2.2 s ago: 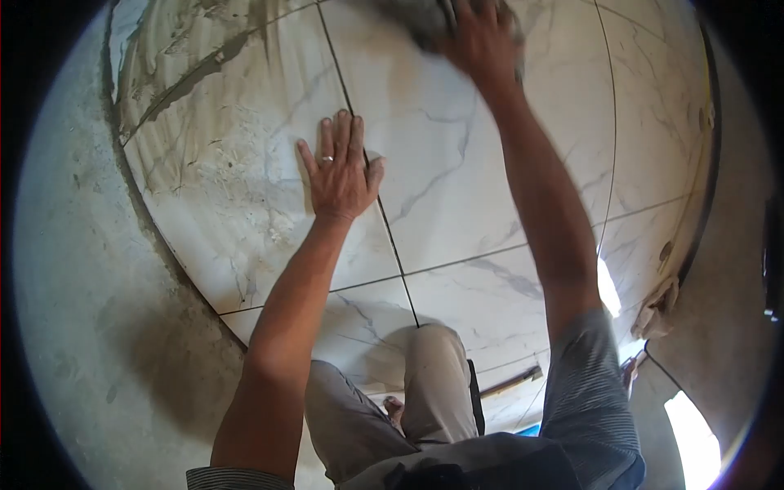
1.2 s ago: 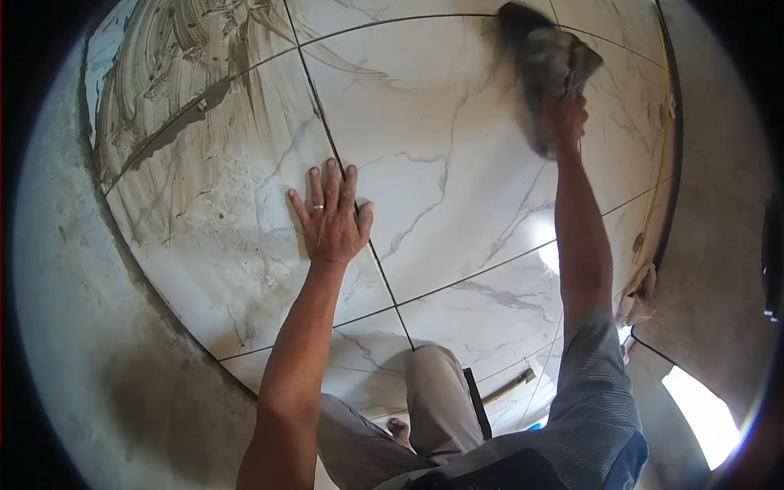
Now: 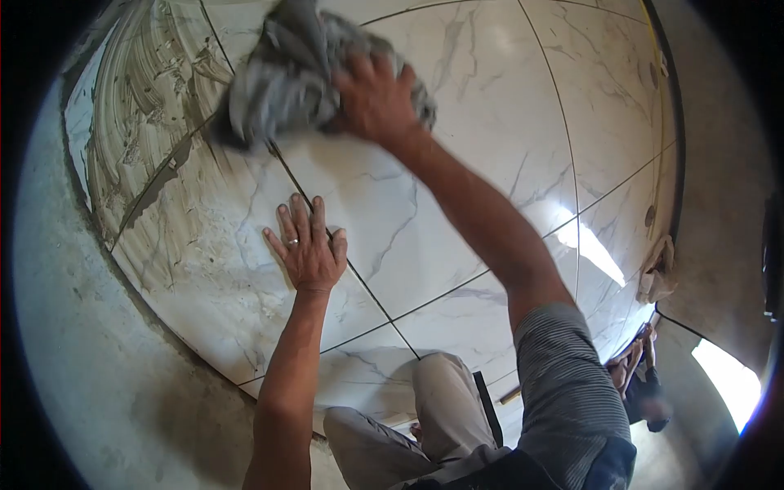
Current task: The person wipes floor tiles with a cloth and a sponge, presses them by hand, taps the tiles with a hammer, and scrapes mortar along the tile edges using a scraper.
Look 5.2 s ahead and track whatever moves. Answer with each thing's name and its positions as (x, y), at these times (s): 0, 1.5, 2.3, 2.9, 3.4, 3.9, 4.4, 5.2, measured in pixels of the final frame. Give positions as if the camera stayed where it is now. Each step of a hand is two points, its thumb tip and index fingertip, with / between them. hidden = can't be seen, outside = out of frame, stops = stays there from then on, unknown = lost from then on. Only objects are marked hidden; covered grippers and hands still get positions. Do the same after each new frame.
gray cloth rag: (316, 80) (551, 61) (404, 27) (560, 189) (514, 43) (563, 212) (513, 43) (564, 165)
right hand: (337, 118)/(331, 74) (547, 42)/(550, 27) (378, 33)/(372, 5) (559, 189)/(581, 172) (510, 14)/outside (563, 200)/(586, 194) outside (577, 196)/(587, 174)

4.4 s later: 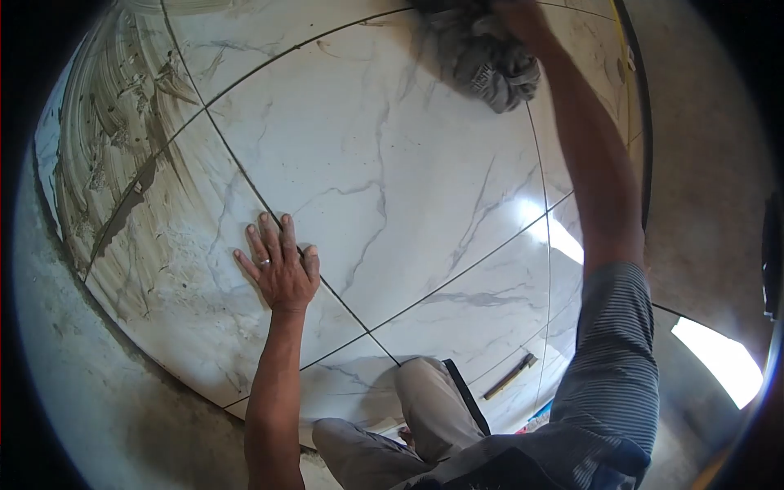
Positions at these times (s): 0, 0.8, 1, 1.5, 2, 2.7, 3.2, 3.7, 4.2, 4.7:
gray cloth rag: (480, 47) (532, 165) (538, 218) (391, 51) (406, 75) (287, 212) (392, 328) (310, 102) (404, 284) (251, 259)
left hand: (309, 243)/(282, 212) (308, 242)/(282, 212) (307, 242)/(281, 211) (309, 245)/(282, 214) (309, 246)/(281, 214) (319, 317)/(307, 308) unknown
right hand: (493, 2)/outside (545, 195)/(555, 172) (543, 233)/(557, 223) (372, 38)/(390, 8) (483, 38)/(480, 22) (300, 238)/(274, 195) (403, 341)/(390, 321) (330, 72)/(312, 52) (419, 309)/(420, 287) (249, 232)/(234, 204)

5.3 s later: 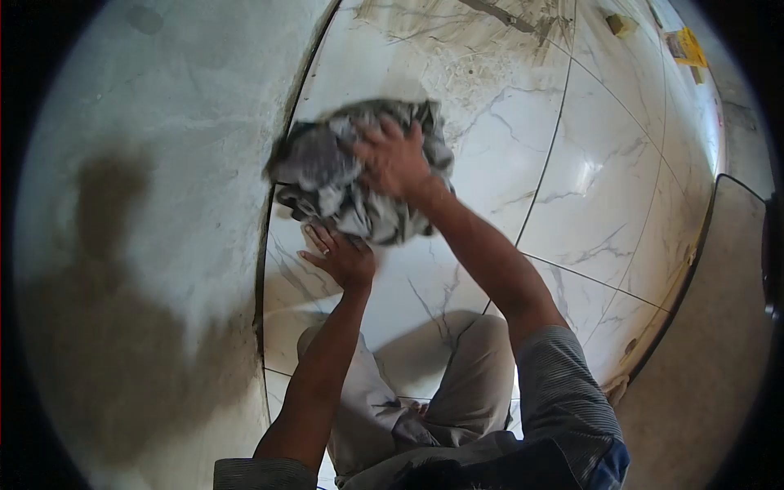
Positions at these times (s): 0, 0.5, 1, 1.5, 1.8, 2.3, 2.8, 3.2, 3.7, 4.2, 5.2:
gray cloth rag: (361, 171) (442, 209) (463, 148) (455, 146) (382, 208) (513, 211) (487, 226) (449, 215) (515, 118) (521, 143) (332, 177)
right hand: (364, 172)/(353, 140) (450, 242)/(447, 203) (491, 162)/(505, 136) (495, 136)/(509, 112) (397, 224)/(383, 192) (510, 242)/(526, 224) (523, 241)/(528, 217) (477, 227)/(470, 197) (550, 122)/(570, 104) (551, 127)/(570, 108) (357, 178)/(349, 141)

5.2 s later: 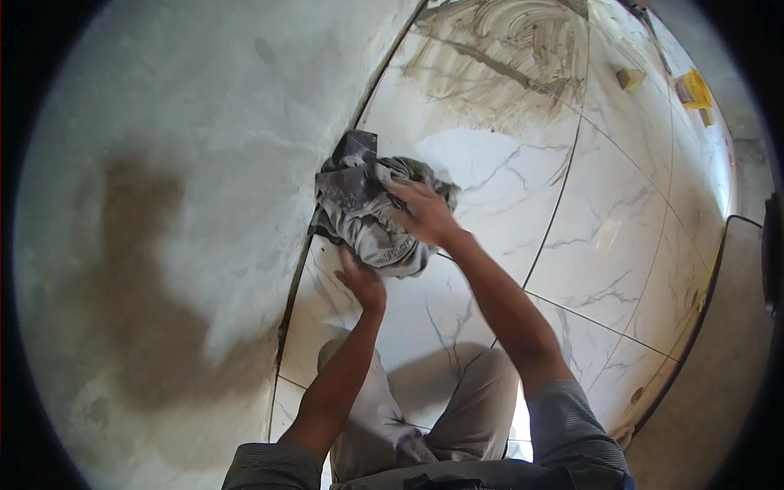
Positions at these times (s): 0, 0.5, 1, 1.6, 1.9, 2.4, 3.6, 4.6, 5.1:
gray cloth rag: (374, 208) (392, 196) (424, 114) (439, 88) (427, 115) (378, 244) (396, 213) (437, 205) (441, 166)
left hand: (370, 258)/(345, 245) (401, 175)/(369, 143) (437, 86)/(410, 59) (440, 58)/(417, 36) (419, 108)/(404, 81) (364, 245)/(353, 215) (376, 220)/(369, 192) (414, 221)/(407, 197) (440, 137)/(435, 114)
right hand: (394, 212)/(390, 181) (490, 220)/(500, 195) (492, 223)/(499, 197) (491, 223)/(500, 199) (491, 221)/(499, 197) (491, 222)/(501, 197) (492, 222)/(501, 197) (508, 219)/(515, 204) (508, 219)/(513, 203)

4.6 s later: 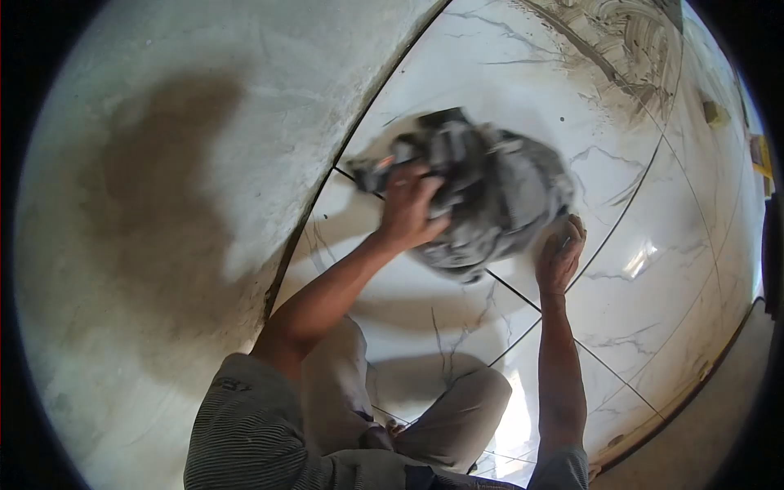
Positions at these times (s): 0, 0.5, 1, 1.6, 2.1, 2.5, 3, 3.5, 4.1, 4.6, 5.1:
gray cloth rag: (475, 190) (490, 145) (584, 147) (529, 158) (509, 116) (495, 60) (580, 101) (641, 152) (605, 129) (678, 179) (606, 251)
left hand: (442, 206)/(439, 176) (497, 109)/(496, 79) (552, 72)/(567, 79) (407, 182)/(398, 145) unknown
right hand: (554, 232)/(568, 217) (555, 232)/(566, 216) (543, 239)/(557, 223) (544, 244)/(555, 226) (456, 118)/(438, 80) (473, 3)/outside (592, 48)/(591, 33) (673, 108)/(677, 107) (598, 77)/(606, 63) (691, 161)/(692, 145) (568, 255)/(604, 226)

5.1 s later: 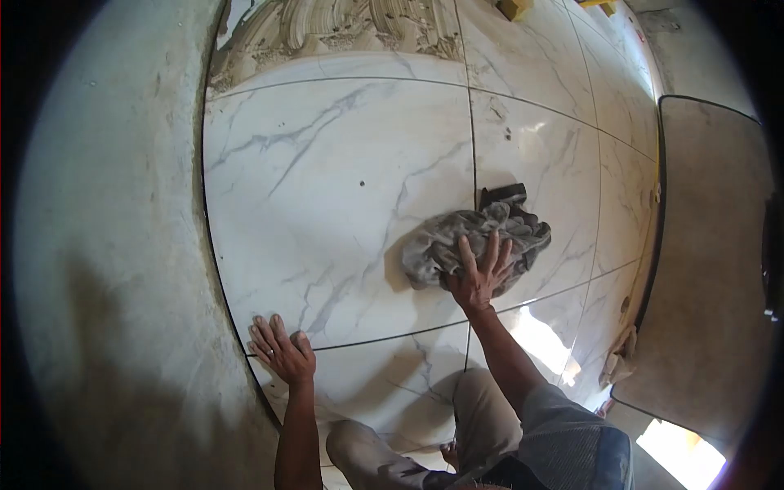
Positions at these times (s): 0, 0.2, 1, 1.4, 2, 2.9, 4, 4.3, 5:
gray cloth rag: (480, 243) (477, 218) (471, 97) (447, 52) (324, 185) (327, 75) (450, 245) stops
right hand: (450, 272)/(461, 236) (455, 239)/(458, 207) (478, 124)/(475, 90) (429, 61)/(421, 38) (341, 215)/(309, 201) (363, 80)/(346, 57) (377, 178)/(397, 137) (381, 231)/(392, 190) (360, 251)/(372, 210)

